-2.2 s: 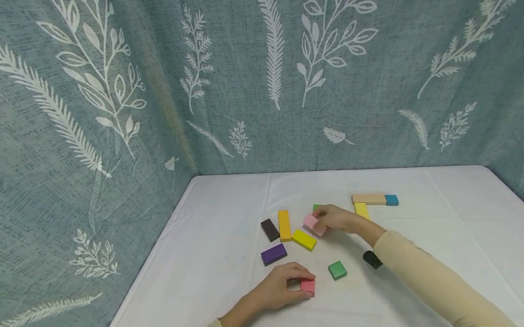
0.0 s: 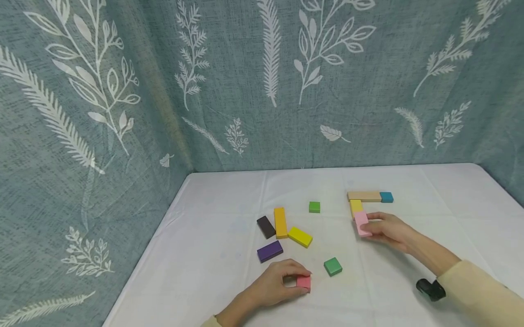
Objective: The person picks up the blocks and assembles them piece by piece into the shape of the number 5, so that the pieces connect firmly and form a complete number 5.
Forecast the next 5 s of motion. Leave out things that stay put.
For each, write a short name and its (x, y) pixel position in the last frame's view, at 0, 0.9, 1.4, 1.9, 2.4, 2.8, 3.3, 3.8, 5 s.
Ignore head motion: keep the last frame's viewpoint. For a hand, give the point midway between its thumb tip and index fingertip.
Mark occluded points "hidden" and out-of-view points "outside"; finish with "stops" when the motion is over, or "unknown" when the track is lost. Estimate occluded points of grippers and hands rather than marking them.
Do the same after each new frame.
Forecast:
right hand: (349, 221) (350, 227) (351, 227) (352, 227) (352, 226) (353, 227) (356, 223) (349, 214) (303, 209)

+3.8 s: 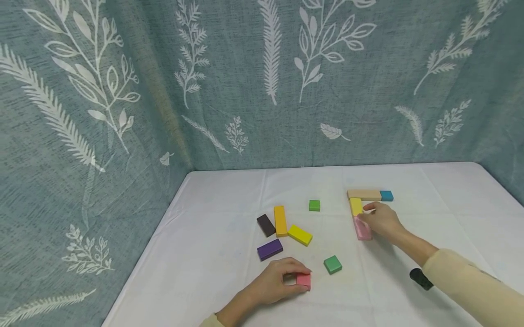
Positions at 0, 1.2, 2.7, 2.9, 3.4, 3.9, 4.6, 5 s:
long orange block: (281, 221) (281, 221) (278, 222) (276, 222) (273, 224) (271, 226) stops
dark brown rectangular block: (266, 225) (266, 225) (266, 225) (266, 225) (263, 227) (260, 230) stops
dark green square block: (332, 264) (332, 264) (325, 259) (323, 257) (319, 254) stops
right hand: (349, 212) (303, 207) (274, 208) (271, 207) (265, 207) (257, 217) (257, 223) (257, 224)

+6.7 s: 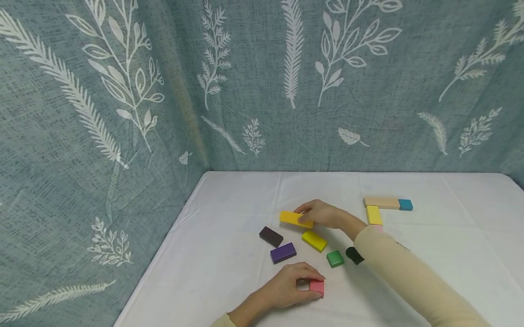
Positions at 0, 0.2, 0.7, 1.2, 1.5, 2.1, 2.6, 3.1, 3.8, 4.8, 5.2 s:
long orange block: (296, 220) (309, 216) (339, 213) (369, 215) (392, 220) (417, 237) (419, 240) (421, 237) (421, 235) (421, 240) (421, 241)
right hand: (286, 216) (297, 213) (324, 209) (351, 211) (371, 215) (393, 232) (395, 235) (396, 227) (403, 226) (400, 231) (399, 231)

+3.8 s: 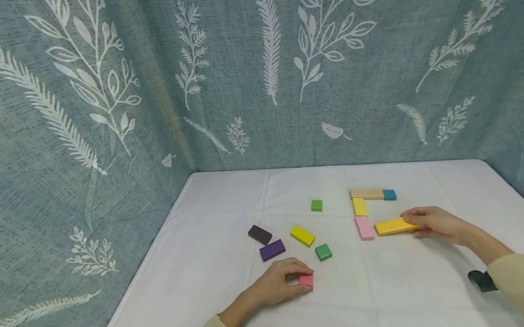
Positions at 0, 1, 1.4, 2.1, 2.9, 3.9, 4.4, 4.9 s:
right hand: (386, 216) (384, 221) (383, 221) (383, 217) (384, 206) (346, 188) (327, 191) (309, 195)

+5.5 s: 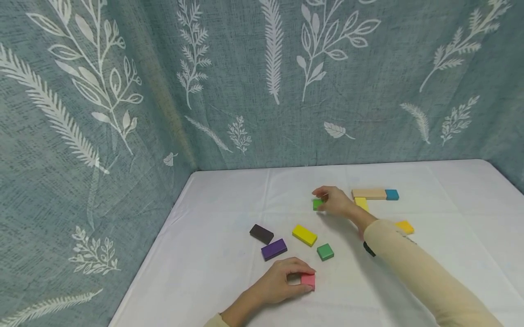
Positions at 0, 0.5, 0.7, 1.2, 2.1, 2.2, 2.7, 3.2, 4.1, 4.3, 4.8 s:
lime green square block: (318, 204) (317, 205) (317, 205) (327, 195) (370, 192) (379, 193) (402, 203) (417, 218) (420, 228) stops
right hand: (303, 200) (302, 204) (302, 204) (312, 195) (352, 192) (358, 193) (381, 202) (395, 216) (397, 226) (397, 226) (398, 219)

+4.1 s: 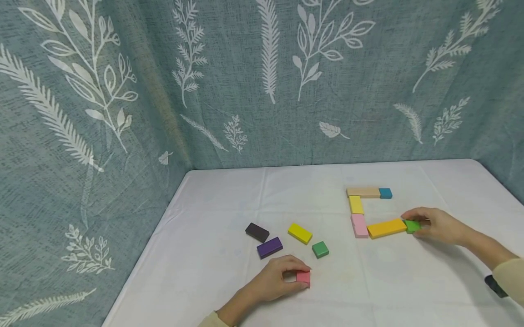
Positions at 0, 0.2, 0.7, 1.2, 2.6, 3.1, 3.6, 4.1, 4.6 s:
right hand: (390, 224) (390, 224) (391, 217) (384, 207) (322, 203) (302, 206) (283, 210) (264, 218) (250, 225)

